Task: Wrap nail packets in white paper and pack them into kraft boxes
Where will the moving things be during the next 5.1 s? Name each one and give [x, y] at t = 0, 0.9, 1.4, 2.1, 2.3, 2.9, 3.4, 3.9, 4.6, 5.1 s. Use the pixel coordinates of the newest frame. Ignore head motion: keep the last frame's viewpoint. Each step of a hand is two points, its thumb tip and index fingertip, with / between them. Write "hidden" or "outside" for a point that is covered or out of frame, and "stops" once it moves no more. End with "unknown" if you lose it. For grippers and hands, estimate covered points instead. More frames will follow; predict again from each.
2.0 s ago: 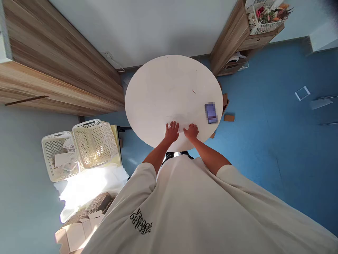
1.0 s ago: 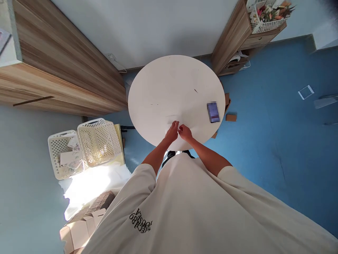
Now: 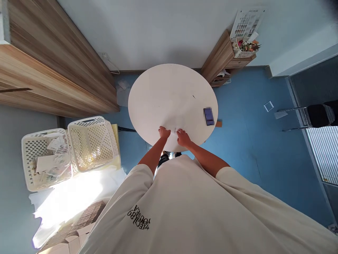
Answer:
white paper-wrapped packet: [173, 130] [176, 131] [178, 131] [179, 129] [179, 130] [177, 134] [176, 126] [177, 123] [169, 123] [149, 116]
left hand: [170, 131]/[166, 127] [174, 132]/[174, 132] [174, 133]/[178, 131] [174, 136]/[179, 129] [173, 135]/[179, 128] [176, 138]/[178, 134] [173, 129]/[173, 124] [174, 135]/[175, 127] [167, 137]/[167, 126] [147, 133]/[148, 120]
right hand: [179, 139]/[176, 133] [181, 142]/[176, 134] [184, 141]/[177, 135] [183, 139]/[177, 135] [184, 138]/[177, 135] [184, 136]/[179, 135] [181, 126]/[178, 124] [181, 125]/[180, 122] [172, 127]/[173, 125] [153, 120]/[154, 120]

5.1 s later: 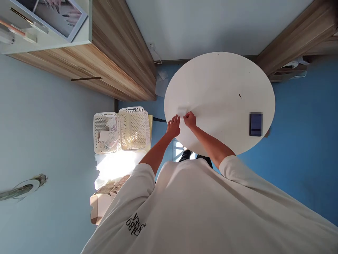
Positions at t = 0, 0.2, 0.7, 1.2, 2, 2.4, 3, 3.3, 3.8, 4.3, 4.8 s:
clear nail packet: hidden hidden hidden hidden hidden hidden hidden hidden [105, 133] [141, 112] [192, 119]
left hand: [177, 129]/[180, 116] [175, 127]/[178, 114] [178, 127]/[180, 114] [181, 131]/[182, 119] [179, 148]/[178, 136] [157, 141]/[155, 130] [118, 131]/[120, 122] [118, 136]/[118, 131] [118, 136]/[112, 130] [145, 117]/[136, 108] [194, 123]/[187, 113]
right hand: [185, 117]/[186, 116] [182, 114]/[182, 115] [188, 120]/[185, 117] [200, 129]/[197, 126] [199, 141]/[195, 139] [177, 136]/[172, 135] [144, 130]/[141, 129] [139, 129]/[136, 129] [136, 128]/[133, 128] [151, 123]/[148, 117] [197, 127]/[195, 122]

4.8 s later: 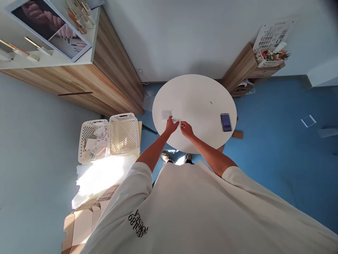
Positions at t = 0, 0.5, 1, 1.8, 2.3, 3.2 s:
clear nail packet: [176, 121] [199, 129] [197, 129] [197, 124] stops
left hand: [178, 124]/[172, 117] [197, 132]/[196, 126] [193, 131]/[192, 127] [191, 138]/[195, 130] [186, 143]/[187, 133] [137, 165]/[139, 162]
right hand: [182, 127]/[179, 123] [202, 132]/[201, 131] [199, 134]/[197, 130] [200, 138]/[196, 130] [196, 139]/[192, 134] [158, 162]/[155, 158]

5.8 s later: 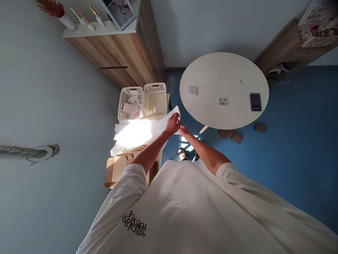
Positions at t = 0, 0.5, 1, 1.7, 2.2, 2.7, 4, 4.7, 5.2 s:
clear nail packet: [224, 101] [224, 101] [224, 101] hidden hidden hidden hidden [224, 102] [235, 100]
white wrapping paper sheet: [163, 124] [167, 122] [185, 111] [223, 99] [220, 100] [219, 99] [223, 92] [212, 99] [214, 99]
left hand: [178, 122]/[180, 118] [180, 122]/[183, 117] [193, 113]/[197, 109] [215, 106]/[216, 101] [214, 108]/[214, 103] [212, 106]/[213, 106] [216, 108]/[219, 104] [204, 112]/[206, 107] [207, 113]/[210, 107]

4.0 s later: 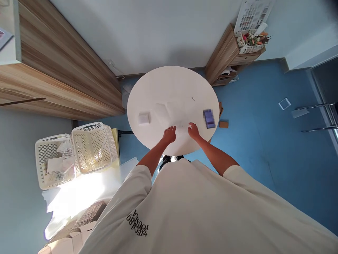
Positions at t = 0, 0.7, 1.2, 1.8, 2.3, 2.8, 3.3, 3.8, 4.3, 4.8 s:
clear nail packet: hidden [181, 124] [191, 121] [173, 127] stops
white wrapping paper sheet: [176, 117] [169, 122] [170, 122] [170, 121] [174, 122] [174, 122] [174, 119] stops
left hand: [173, 135]/[176, 128] [161, 141]/[164, 133] [166, 141]/[169, 132] [165, 140]/[168, 134] [169, 137]/[173, 130] [168, 138]/[173, 130] [173, 137]/[172, 130] [171, 127]/[172, 127] [169, 127]/[172, 124] [171, 132]/[174, 126]
right hand: [190, 128]/[188, 124] [184, 129]/[181, 121] [191, 126]/[193, 118] [175, 131]/[175, 123] [184, 139]/[181, 137] [183, 137]/[181, 137] [181, 129]/[181, 129] [181, 125]/[180, 125] [180, 131]/[174, 129] [180, 130]/[174, 128]

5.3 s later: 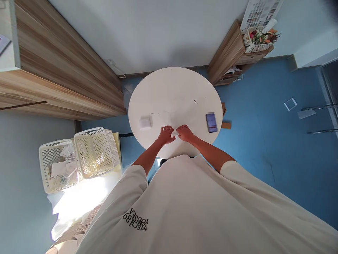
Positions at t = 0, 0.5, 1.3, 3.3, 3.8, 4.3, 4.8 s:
white wrapping paper sheet: [174, 125] [174, 125] [179, 125] [167, 128] [167, 127] [170, 126] [173, 125]
right hand: [180, 134]/[177, 133] [177, 131]/[176, 130] [185, 128]/[187, 125] [172, 133]/[172, 132] [172, 133]/[172, 131] [174, 133]/[170, 130] [179, 134]/[174, 127]

